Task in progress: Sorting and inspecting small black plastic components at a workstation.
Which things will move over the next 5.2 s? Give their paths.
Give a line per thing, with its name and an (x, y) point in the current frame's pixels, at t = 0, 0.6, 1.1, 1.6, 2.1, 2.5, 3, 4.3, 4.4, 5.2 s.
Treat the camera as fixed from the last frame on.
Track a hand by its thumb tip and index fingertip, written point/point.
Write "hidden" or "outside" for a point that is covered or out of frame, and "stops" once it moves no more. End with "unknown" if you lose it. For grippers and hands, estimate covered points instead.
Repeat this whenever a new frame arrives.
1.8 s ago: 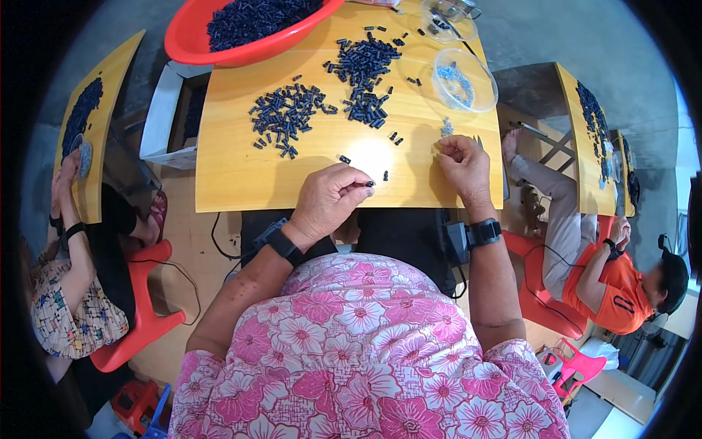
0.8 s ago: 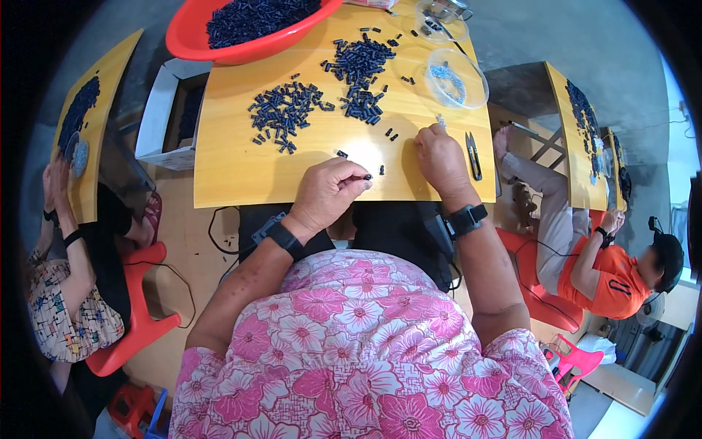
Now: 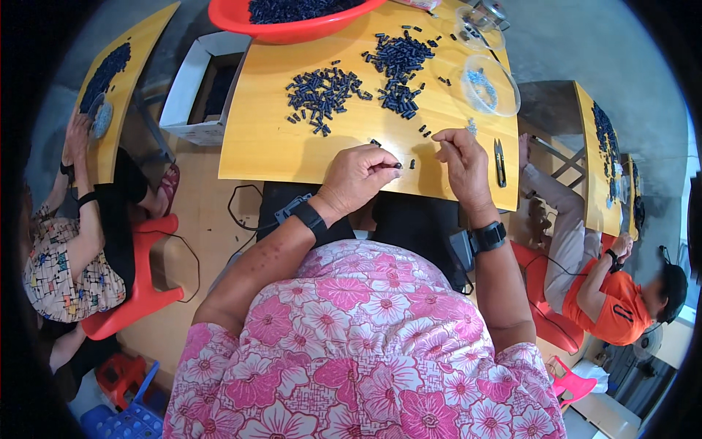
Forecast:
right hand: (441, 146)/(437, 140) (405, 164)/(397, 160) (403, 165)/(397, 164) (410, 181)/(398, 163) (418, 169)/(418, 159) (418, 170)/(417, 169) (416, 170)/(411, 160) (411, 173)/(399, 163) (411, 173)/(398, 164) (405, 171)/(397, 161)

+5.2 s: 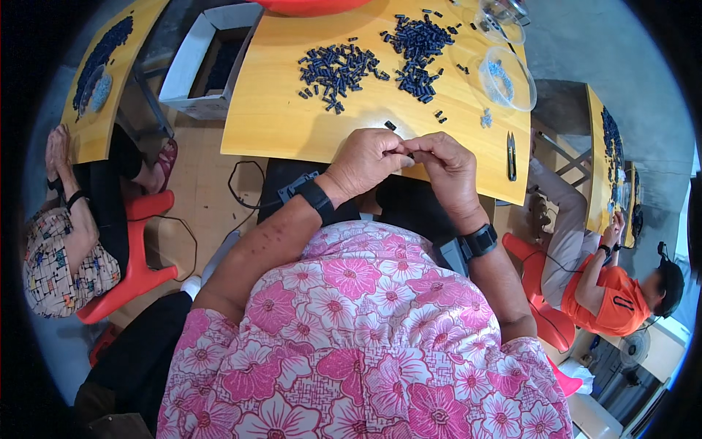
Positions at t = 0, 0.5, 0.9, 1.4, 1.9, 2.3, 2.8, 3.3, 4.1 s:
left hand: (403, 161)/(399, 157) (402, 153)/(400, 152) (402, 155)/(401, 154) (408, 164)/(408, 159) (404, 170)/(402, 157) (404, 174)/(403, 164) (407, 169)/(406, 154) (406, 171)/(408, 157) (409, 169)/(410, 172)
right hand: (417, 155)/(410, 145) (423, 154)/(417, 143) (417, 157)/(413, 148) (428, 157)/(425, 149) (393, 124)/(389, 115) (381, 130)/(383, 115) (377, 133)/(378, 116) (376, 135)/(375, 121) (419, 175)/(419, 164)

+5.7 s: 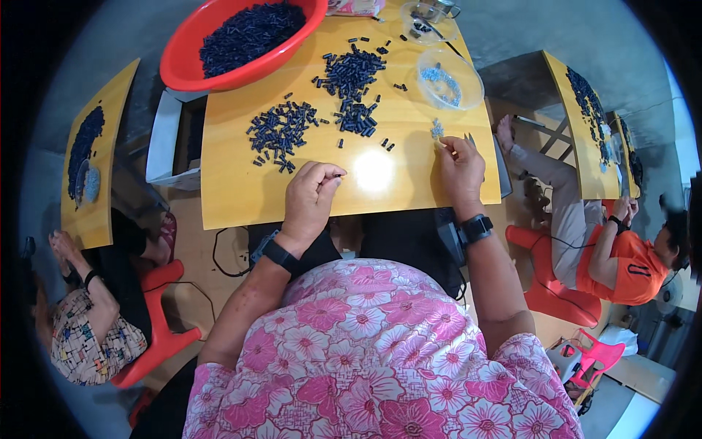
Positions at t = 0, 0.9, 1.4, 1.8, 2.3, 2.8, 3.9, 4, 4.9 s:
tiny light blue ring: hidden hidden hidden hidden hidden (372, 166) (349, 171) (350, 170) hidden
right hand: (444, 147)/(442, 142) (443, 147)/(442, 144) (445, 151)/(441, 149) (447, 153)/(442, 150) (445, 154)/(442, 151) (376, 168)/(370, 163) (356, 171)/(350, 168) (356, 170)/(350, 167) (352, 182)/(348, 179)

